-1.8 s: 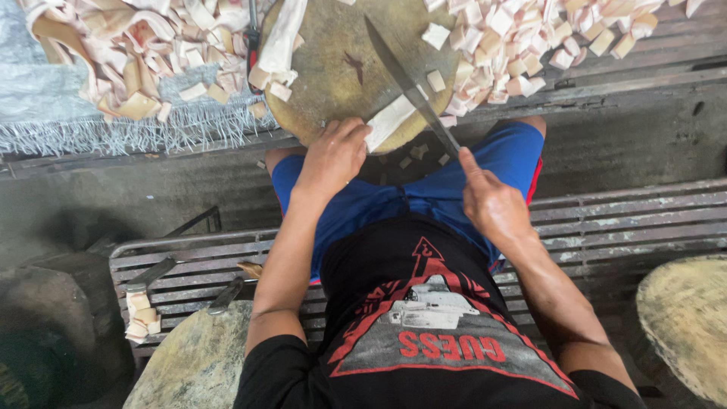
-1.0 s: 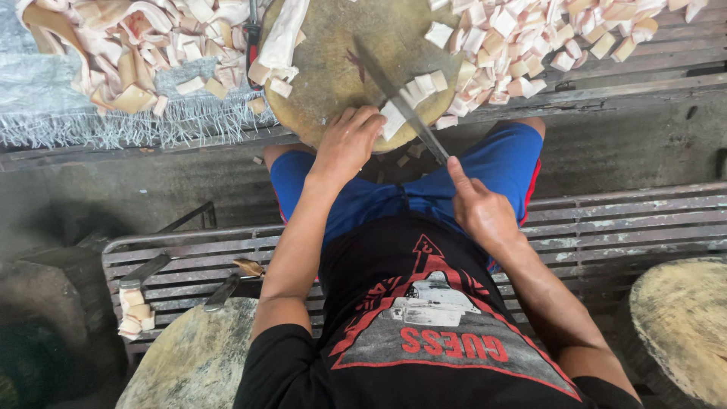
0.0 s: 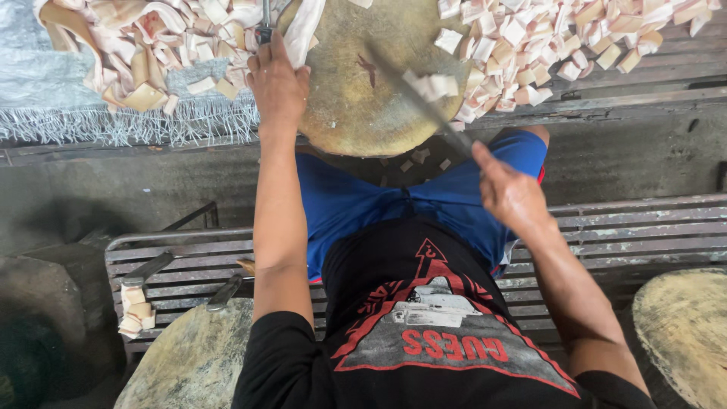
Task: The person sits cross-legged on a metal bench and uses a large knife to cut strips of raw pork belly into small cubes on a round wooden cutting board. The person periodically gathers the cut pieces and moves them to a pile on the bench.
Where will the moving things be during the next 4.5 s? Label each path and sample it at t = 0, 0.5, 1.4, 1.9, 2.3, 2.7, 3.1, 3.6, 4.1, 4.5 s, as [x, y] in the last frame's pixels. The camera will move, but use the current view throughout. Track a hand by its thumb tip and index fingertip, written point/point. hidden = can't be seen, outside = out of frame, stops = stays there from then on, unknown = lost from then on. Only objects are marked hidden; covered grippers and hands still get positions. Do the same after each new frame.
large knife with wooden handle: [437, 117] [480, 70] [446, 100] [440, 105] [427, 118] [420, 122] [448, 97] [502, 97] [411, 119] [413, 128]
long white pork belly strip: [301, 32] [335, 46] [402, 110] [397, 115] [394, 118] [390, 117] [391, 116] [387, 115] [380, 124] hidden
left hand: [305, 73]/[272, 32] [341, 67]/[330, 40] [378, 139]/[382, 102] [365, 129]/[379, 117] [365, 132]/[379, 117] [369, 130]/[381, 115] [371, 130]/[381, 119] [374, 130]/[370, 115] [369, 139]/[378, 125] [377, 144]/[373, 137]
right hand: [486, 178]/[479, 143] [499, 123]/[501, 87] [485, 182]/[486, 143] [481, 184]/[480, 147] [471, 187]/[465, 150] [465, 189]/[462, 151] [472, 184]/[481, 149] [510, 196]/[533, 172] [462, 184]/[457, 151] [478, 178]/[462, 149]

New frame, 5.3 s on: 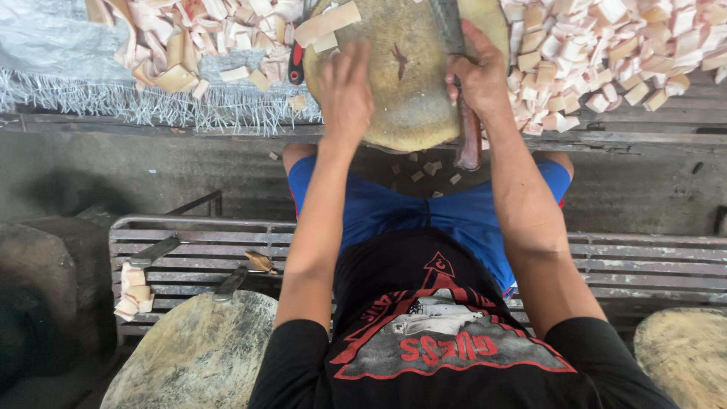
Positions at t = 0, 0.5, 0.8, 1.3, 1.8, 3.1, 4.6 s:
large knife with wooden handle: [453, 36] [458, 35] [481, 70] [481, 103] [453, 124] [438, 143] outside
short tan-skinned pork strip: [327, 24] [339, 27] [439, 95] [449, 108] [440, 114] hidden hidden
left hand: [361, 80]/[361, 42] [349, 37]/[344, 20] [419, 113]/[431, 95] [411, 133]/[421, 113] [412, 139]/[415, 126] [395, 132]/[394, 124] outside
right hand: [454, 65]/[459, 21] [460, 63]/[470, 19] [486, 116]/[495, 73] [500, 190]/[511, 155] [484, 202]/[483, 164] [486, 213]/[484, 181] outside

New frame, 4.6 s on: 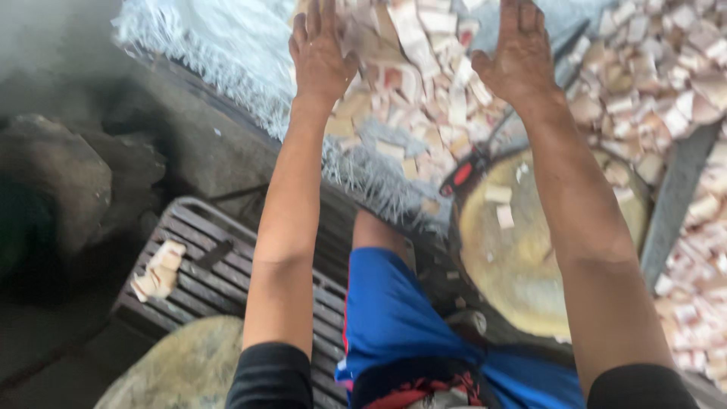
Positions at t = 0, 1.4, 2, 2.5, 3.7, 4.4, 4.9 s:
large knife with wooden handle: [672, 204] [672, 204] [672, 204] [672, 204] outside outside outside
bunch of pork belly strips: [403, 40] [391, 2] [704, 324] [601, 316] [656, 314] stops
long pale pork belly strip: hidden hidden hidden hidden [631, 345] [625, 367] [639, 368]
left hand: [353, 59]/[326, 1] [383, 3]/outside [651, 319]/[720, 220] [574, 275]/[587, 244] [604, 345]/[622, 333] [573, 360]/[592, 342] [594, 362]/[614, 349]
right hand: [477, 58]/outside [389, 5]/outside [661, 303]/[714, 229] [603, 299]/[649, 260] outside outside outside

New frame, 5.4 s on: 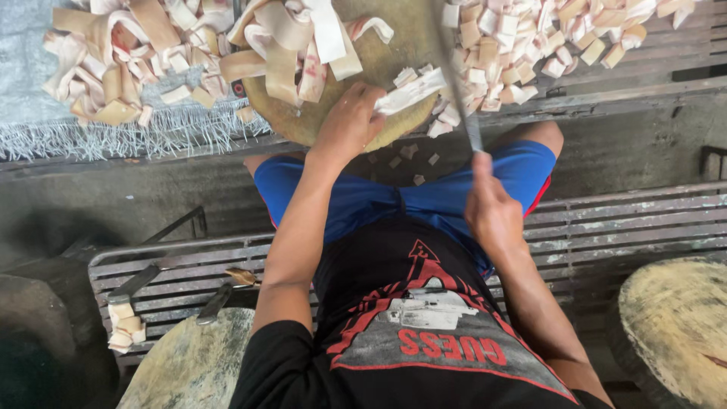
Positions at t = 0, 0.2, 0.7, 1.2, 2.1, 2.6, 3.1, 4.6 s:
large knife with wooden handle: [459, 97] [465, 97] [502, 84] [477, 89] [451, 106] [474, 34] [529, 46] [459, 90]
flat white pork belly strip: [327, 30] [327, 30] [327, 30] [327, 30] [327, 30] [316, 4] outside [396, 104]
left hand: [382, 114]/[382, 91] [391, 115]/[380, 84] [379, 122]/[376, 84] [379, 112]/[387, 104] [366, 78]/[366, 60] [331, 56]/outside [321, 20]/outside [386, 120]/[385, 98]
right hand: [480, 187]/[486, 154] [480, 176]/[501, 140] [499, 157]/[526, 123] [496, 184]/[508, 149] [474, 188]/[481, 153] [502, 113]/[506, 76] [527, 110]/[545, 64] [483, 174]/[492, 138]

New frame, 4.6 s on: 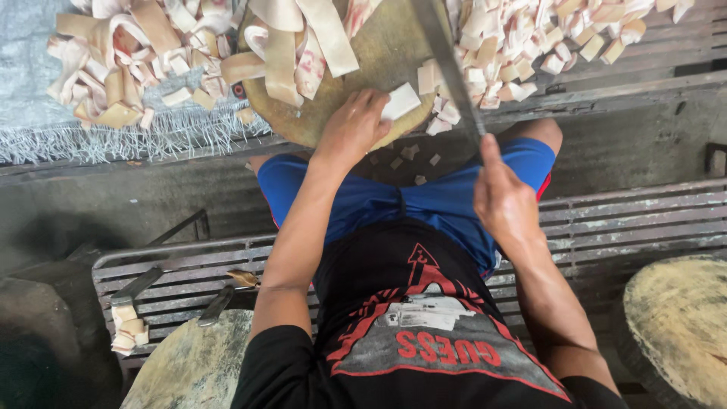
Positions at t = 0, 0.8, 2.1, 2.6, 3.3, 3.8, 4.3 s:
large knife with wooden handle: [459, 89] [421, 121] [506, 71] [517, 89] [491, 95] [474, 91] [466, 102]
wide pork belly strip: [333, 40] [337, 40] [412, 80] [406, 114] [406, 108] [409, 102] [395, 115]
left hand: [387, 120]/[386, 98] [353, 90]/[338, 67] [393, 116]/[404, 102] [378, 145]/[387, 119] [381, 137]/[390, 110] [388, 132]/[393, 105] [374, 148]/[377, 122]
right hand: [484, 174]/[493, 137] [458, 199]/[459, 161] [507, 133]/[526, 98] [522, 172]/[542, 138] [494, 179]/[506, 150] [485, 180]/[495, 147] [481, 184]/[490, 152]

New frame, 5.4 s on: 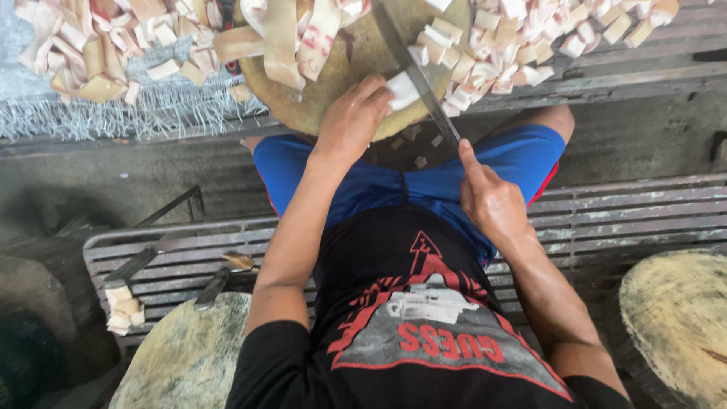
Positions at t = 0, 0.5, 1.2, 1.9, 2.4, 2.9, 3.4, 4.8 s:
large knife with wooden handle: [427, 97] [421, 108] [519, 36] [548, 43] [498, 79] [478, 79] [485, 79] [467, 90]
long pink-streaked pork belly strip: hidden hidden hidden outside [410, 93] [410, 92] [406, 95] [392, 96]
left hand: [390, 112]/[390, 101] [383, 112]/[381, 104] [370, 23]/outside [422, 7]/outside [375, 135]/[384, 89] [374, 128]/[375, 104] [379, 121]/[377, 96] [389, 112]/[383, 88]
right hand: [472, 182]/[471, 145] [469, 185]/[466, 151] [533, 99]/[542, 61] [546, 102]/[568, 58] [509, 153]/[525, 118] [499, 166]/[510, 130] [506, 170]/[517, 136] [485, 179]/[499, 148]

